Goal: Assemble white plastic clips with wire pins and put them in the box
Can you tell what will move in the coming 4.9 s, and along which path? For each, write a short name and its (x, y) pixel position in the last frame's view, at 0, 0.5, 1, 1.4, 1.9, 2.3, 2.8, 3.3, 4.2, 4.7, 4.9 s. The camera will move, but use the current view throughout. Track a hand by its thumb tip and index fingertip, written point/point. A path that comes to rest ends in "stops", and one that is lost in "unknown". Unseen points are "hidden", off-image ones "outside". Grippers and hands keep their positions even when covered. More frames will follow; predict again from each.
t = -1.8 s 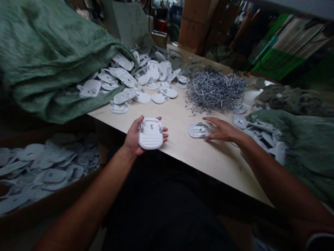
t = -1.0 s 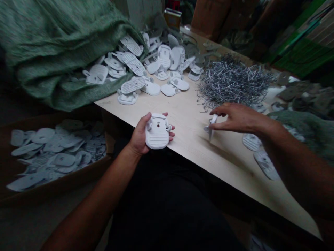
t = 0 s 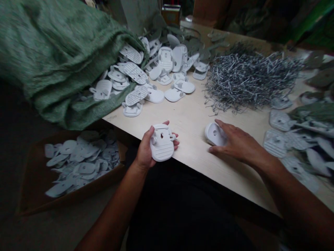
white plastic clip base plate: (162, 142) (166, 140) (164, 141) (165, 143) (166, 145) (162, 144) (167, 132) (175, 132) stops
white plastic clip top plate: (216, 135) (204, 140) (185, 142) (181, 142) (183, 145) (176, 143) (172, 124) (176, 122) stops
bent metal wire pin: hidden hidden hidden hidden hidden hidden hidden hidden hidden (223, 96) (192, 125)
left hand: (154, 126)/(169, 123) (159, 125)/(169, 121) (168, 133)/(168, 121) (158, 125)/(172, 122) (162, 132)/(172, 126) (163, 135)/(168, 125) (169, 124)/(164, 113) (167, 132)/(170, 110) (165, 132)/(163, 122) (163, 130)/(161, 124) (172, 135)/(177, 138)
right hand: (209, 148)/(215, 121) (203, 147)/(195, 127) (178, 158)/(181, 128) (172, 164)/(181, 125) (171, 168)/(180, 126) (170, 170)/(170, 129) (191, 128)/(185, 112) (217, 108)/(216, 108) (232, 99)/(228, 100) (228, 99)/(224, 98) (202, 133)/(195, 128)

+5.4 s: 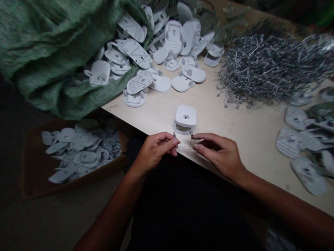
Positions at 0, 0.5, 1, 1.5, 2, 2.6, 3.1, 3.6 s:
white plastic clip base plate: (184, 125) (184, 125) (184, 125) (184, 125) (185, 123) (189, 125) (190, 126) (167, 145)
white plastic clip top plate: (186, 116) (186, 116) (186, 116) (186, 116) (187, 115) (191, 116) (192, 115) (170, 131)
bent metal wire pin: (183, 144) (182, 143) (181, 142) (181, 136) (184, 132) (188, 128) hidden hidden
left hand: (180, 141)/(178, 145) (179, 139)/(178, 143) (178, 137)/(175, 140) (180, 134)/(178, 128) (180, 129)/(182, 111) (179, 124)/(186, 118) (181, 124)/(186, 117) (160, 140)/(163, 131)
right hand: (195, 147)/(193, 138) (189, 138)/(187, 139) (186, 136)/(187, 138) (189, 131)/(194, 131) (191, 130)/(194, 129) (197, 128)/(203, 120) (199, 123)/(198, 116) (197, 129)/(200, 119)

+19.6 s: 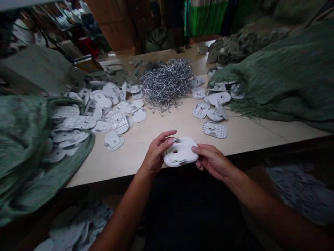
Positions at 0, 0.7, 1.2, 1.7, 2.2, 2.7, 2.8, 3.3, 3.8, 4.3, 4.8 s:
white plastic clip base plate: (181, 151) (171, 143) (166, 143) (159, 146) (147, 145) (148, 142) (148, 142) (151, 141) (150, 140) (153, 139) (150, 142)
white plastic clip top plate: (214, 130) (215, 128) (192, 133) (184, 126) (180, 129) (178, 131) (175, 129) (166, 136) (163, 138) (163, 137) (153, 135)
left hand: (174, 142)/(176, 132) (164, 129)/(173, 129) (157, 128)/(169, 128) (148, 130)/(163, 130) (136, 131)/(151, 131) (137, 127)/(151, 128) (137, 127)/(152, 128) (142, 128)/(153, 127) (143, 129)/(153, 125) (148, 130)/(155, 127) (148, 136)/(143, 129)
right hand: (191, 148)/(191, 153) (214, 137)/(214, 129) (194, 128)/(193, 128) (188, 117)/(187, 119) (175, 136)/(182, 116) (177, 140)/(173, 120) (171, 140)/(171, 120) (162, 146)/(163, 124) (158, 153)/(160, 124) (158, 154)/(159, 124) (161, 139)/(152, 121)

